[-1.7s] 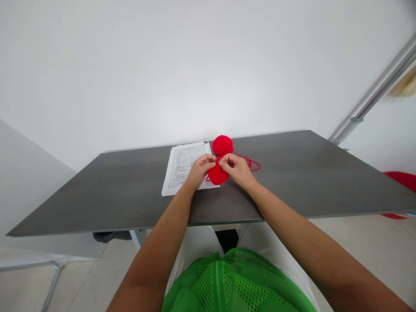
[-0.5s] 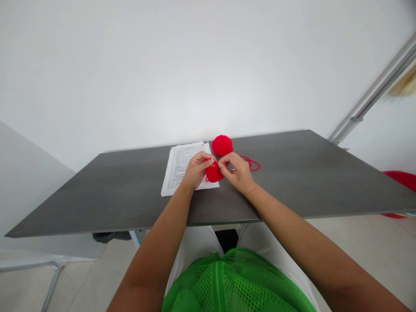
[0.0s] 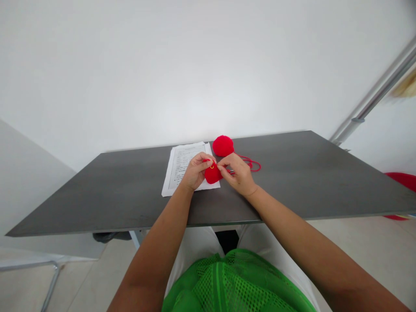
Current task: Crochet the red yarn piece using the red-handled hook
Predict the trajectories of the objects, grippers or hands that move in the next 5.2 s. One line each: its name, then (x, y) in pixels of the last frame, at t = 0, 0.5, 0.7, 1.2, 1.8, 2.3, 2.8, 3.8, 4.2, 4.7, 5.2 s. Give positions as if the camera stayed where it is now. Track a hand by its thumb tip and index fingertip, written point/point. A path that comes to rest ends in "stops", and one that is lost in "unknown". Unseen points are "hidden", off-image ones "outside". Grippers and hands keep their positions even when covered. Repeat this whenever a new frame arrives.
yellow stitch marker: (211, 165) (212, 166) (212, 166) (212, 167) (213, 166) (217, 159) (213, 163) (209, 172) (208, 172) (211, 171) (215, 162)
left hand: (213, 162)/(208, 164) (212, 163)/(209, 163) (212, 162)/(209, 163) (213, 163)/(209, 163) (216, 163)/(211, 163) (216, 163)/(217, 163) (214, 159)/(212, 160) (194, 155)/(193, 158) (190, 156)/(189, 158) (191, 155)/(190, 156) (218, 164)/(215, 163)
right hand: (220, 166)/(218, 170) (220, 167)/(219, 171) (220, 167)/(219, 170) (220, 167)/(219, 170) (219, 166)/(219, 168) (222, 160)/(224, 164) (216, 165)/(219, 167) (213, 172)/(214, 174) (212, 172)/(213, 174) (214, 171)/(214, 173) (220, 163)/(221, 165)

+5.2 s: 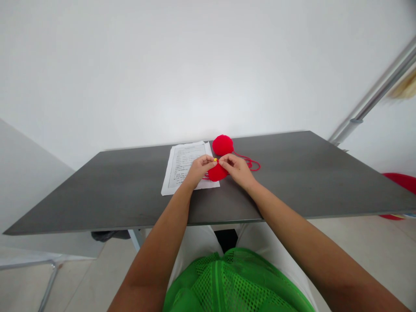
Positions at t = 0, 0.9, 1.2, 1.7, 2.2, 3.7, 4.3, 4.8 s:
red crocheted piece: (217, 172) (217, 174) (217, 175) (214, 177) (214, 177) (213, 181) stops
yellow stitch marker: (215, 161) (214, 163) (213, 164) (211, 166) stops
left hand: (218, 164)/(215, 163) (215, 159)/(213, 160) (212, 159)/(210, 157) stops
right hand: (220, 162)/(221, 165) (219, 164)/(220, 166) (218, 165)/(219, 167) (216, 168)/(217, 169) stops

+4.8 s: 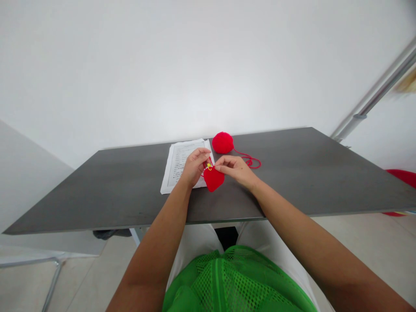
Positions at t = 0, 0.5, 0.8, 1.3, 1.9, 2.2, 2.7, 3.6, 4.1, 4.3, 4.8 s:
red crocheted piece: (213, 179) (218, 172) (217, 171) (216, 172) (216, 173) (216, 173) (218, 173) stops
yellow stitch marker: (209, 166) (212, 161) (214, 158) stops
left hand: (211, 155)/(209, 153) (215, 159)/(214, 160) (216, 163)/(214, 163) stops
right hand: (215, 168)/(216, 169) (218, 161)/(220, 162) stops

